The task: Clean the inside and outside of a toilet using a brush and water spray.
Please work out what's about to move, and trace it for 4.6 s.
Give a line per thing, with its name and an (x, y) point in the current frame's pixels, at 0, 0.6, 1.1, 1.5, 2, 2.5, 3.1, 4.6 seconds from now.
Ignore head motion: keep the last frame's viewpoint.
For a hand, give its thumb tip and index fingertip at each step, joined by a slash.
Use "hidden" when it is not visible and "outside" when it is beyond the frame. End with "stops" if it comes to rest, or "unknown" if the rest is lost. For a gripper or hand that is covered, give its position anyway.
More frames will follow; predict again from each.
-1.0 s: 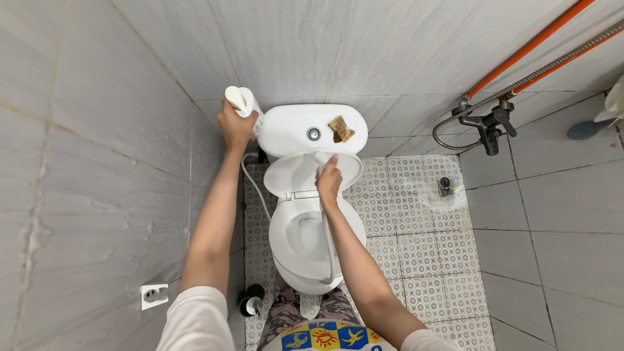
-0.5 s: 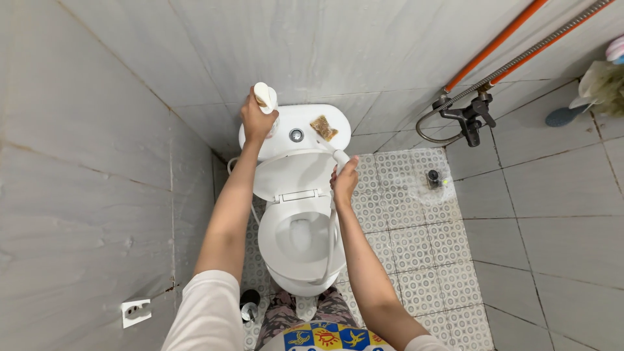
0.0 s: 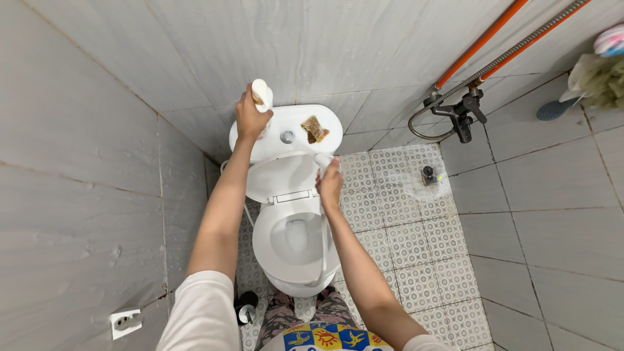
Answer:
white pump bottle with pink label: (262, 105) (311, 100) (333, 124) (324, 119) (323, 134) stops
white handheld bidet sprayer: (325, 165) (357, 179) (368, 180) (363, 181) (355, 202) (344, 276) (310, 301) (375, 286)
white toilet lid: (286, 176) (286, 176) (286, 176) (286, 176) (292, 188) (304, 234) (305, 244) (303, 264)
worn brown sponge: (314, 129) (314, 129) (302, 115) (303, 122) (305, 130) stops
left hand: (271, 111)/(254, 82) (321, 105)/(307, 82) (342, 125)/(342, 102) (331, 128)/(324, 90) (314, 169)/(304, 172) (331, 258)/(327, 240) (286, 260)/(279, 249) (342, 280)/(345, 266)
right hand: (337, 158)/(317, 176) (372, 173)/(348, 187) (384, 175)/(359, 187) (379, 177)/(355, 190) (373, 197)/(348, 210) (357, 266)/(343, 287) (317, 290)/(313, 314) (387, 277)/(369, 295)

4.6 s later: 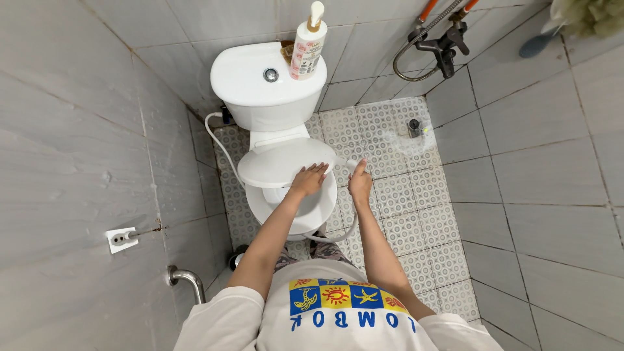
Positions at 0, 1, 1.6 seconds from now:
white handheld bidet sprayer: (354, 169) (279, 152) (208, 156)
left hand: (324, 175)/(327, 164) (272, 121)/(282, 123) (216, 179)/(223, 168)
right hand: (365, 158)/(348, 179) (295, 141)/(276, 164) (218, 142)/(203, 157)

